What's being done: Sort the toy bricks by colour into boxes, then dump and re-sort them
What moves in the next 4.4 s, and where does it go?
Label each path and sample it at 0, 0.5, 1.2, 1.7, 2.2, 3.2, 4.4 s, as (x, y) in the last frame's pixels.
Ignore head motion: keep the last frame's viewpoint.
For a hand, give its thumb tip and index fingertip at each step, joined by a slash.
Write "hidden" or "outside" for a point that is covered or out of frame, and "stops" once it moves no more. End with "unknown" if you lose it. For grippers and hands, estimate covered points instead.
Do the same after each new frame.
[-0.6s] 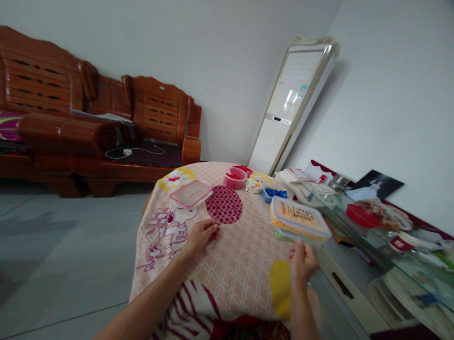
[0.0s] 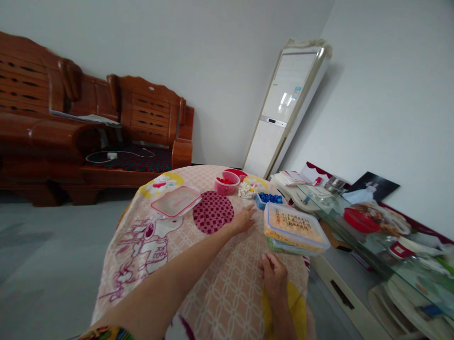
clear box of blue bricks: (269, 200) (271, 199) (253, 209) (239, 230) (226, 243) stops
clear lid with pink rim: (177, 201) (177, 201) (177, 201) (177, 201) (177, 202) (207, 216) (227, 233)
left hand: (252, 221)/(256, 214) (257, 209)/(263, 211) (247, 219)/(249, 224) (224, 241)/(220, 247) (178, 220)/(181, 210) (181, 193)/(179, 207) (212, 212)/(214, 212)
right hand: (264, 256)/(261, 265) (267, 258)/(262, 264) (267, 256)/(263, 265) (267, 256)/(264, 260) (267, 256)/(264, 260) (268, 256)/(265, 259) (258, 239)/(253, 247)

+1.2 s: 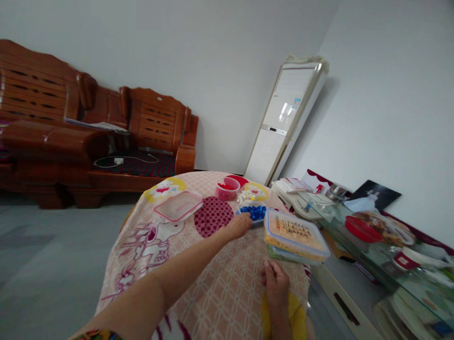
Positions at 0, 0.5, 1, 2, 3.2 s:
clear box of blue bricks: (253, 215) (239, 235) (226, 248) stops
clear lid with pink rim: (179, 206) (179, 206) (180, 206) (209, 221) (227, 238)
left hand: (247, 225)/(249, 230) (224, 246)/(221, 253) (180, 224)/(183, 214) (185, 197)/(182, 211) (213, 217)/(215, 217)
right hand: (267, 263)/(263, 272) (267, 263)/(264, 268) (267, 263)/(264, 268) (267, 262)/(265, 266) (258, 245)/(253, 253)

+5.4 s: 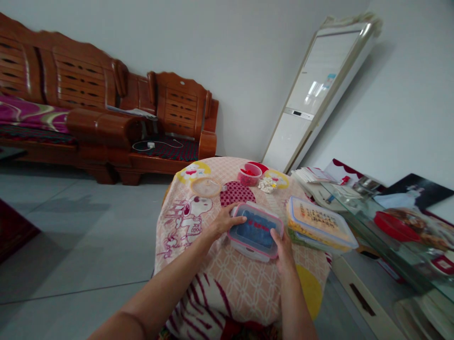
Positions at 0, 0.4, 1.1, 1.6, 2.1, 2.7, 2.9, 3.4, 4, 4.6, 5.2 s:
left hand: (246, 218)/(245, 206) (246, 219)/(245, 199) (263, 221)/(262, 211) (262, 217)/(260, 211) (261, 217)/(260, 212) (262, 218)/(261, 214) stops

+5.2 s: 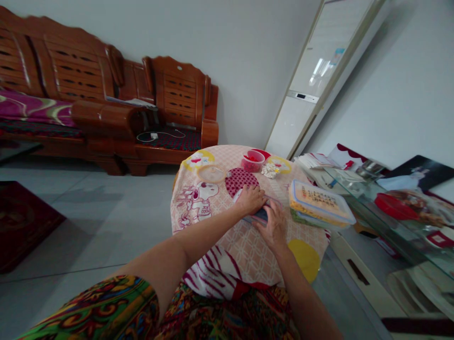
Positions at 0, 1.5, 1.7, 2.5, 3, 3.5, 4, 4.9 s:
left hand: (268, 199)/(263, 197) (241, 194)/(238, 198) (241, 195)/(237, 202) (240, 194)/(237, 203) (263, 203)/(261, 191) (274, 230)/(278, 214) (276, 232)/(278, 217) (238, 191)/(242, 195)
right hand: (258, 218)/(264, 207) (280, 215)/(276, 215) (280, 215)/(276, 214) (280, 214)/(275, 222) (282, 216)/(274, 221) (281, 223)/(277, 213) (281, 216)/(275, 218) (276, 212)/(276, 205)

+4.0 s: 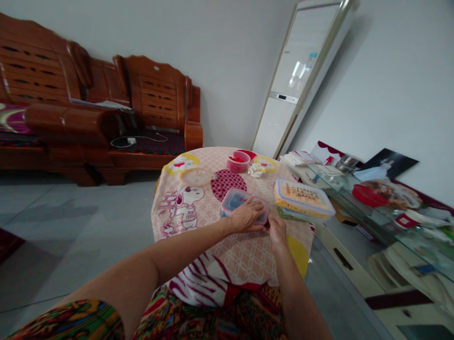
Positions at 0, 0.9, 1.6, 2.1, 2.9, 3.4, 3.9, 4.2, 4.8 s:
clear lid with pink rim: (245, 206) (243, 204) (242, 207) (239, 205) (243, 211) (236, 205) (234, 199) (235, 206) (241, 206)
left hand: (263, 231)/(265, 216) (223, 193)/(228, 197) (227, 198)/(230, 192) (223, 196)/(227, 193) (228, 201)/(231, 196) (224, 195)/(233, 198) (224, 195)/(233, 198) (225, 196)/(234, 202) (245, 207)/(252, 190)
right hand: (267, 214)/(262, 217) (261, 211)/(262, 204) (259, 205)/(258, 203) (254, 201)/(260, 199) (277, 200)/(266, 210) (270, 199)/(261, 208) (255, 202)/(256, 195) (259, 204)/(265, 193) (250, 210)/(258, 201)

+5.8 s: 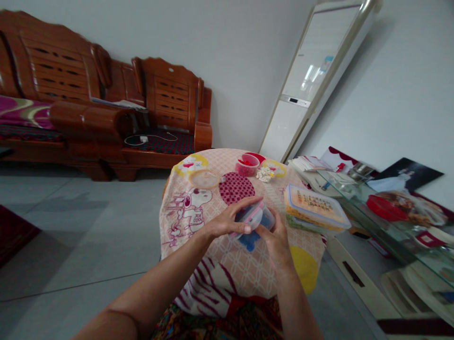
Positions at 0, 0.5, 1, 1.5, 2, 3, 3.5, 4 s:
clear box of blue bricks: (253, 228) (253, 227) (253, 226) (255, 227) (257, 221) (249, 210) stops
clear lid with pink rim: (248, 217) (248, 217) (249, 213) (251, 212) (254, 209) (248, 199) stops
left hand: (252, 229)/(261, 199) (251, 227)/(261, 199) (254, 232)/(264, 199) (257, 229)/(266, 200) (257, 195)/(264, 196) (255, 222)/(246, 196) (256, 226)/(246, 190) (252, 228)/(246, 194)
right hand: (255, 222)/(263, 208) (255, 222)/(263, 208) (254, 220)/(264, 208) (259, 224)/(267, 205) (265, 216)/(270, 204) (260, 217)/(249, 197) (255, 218)/(245, 194) (253, 218)/(242, 196)

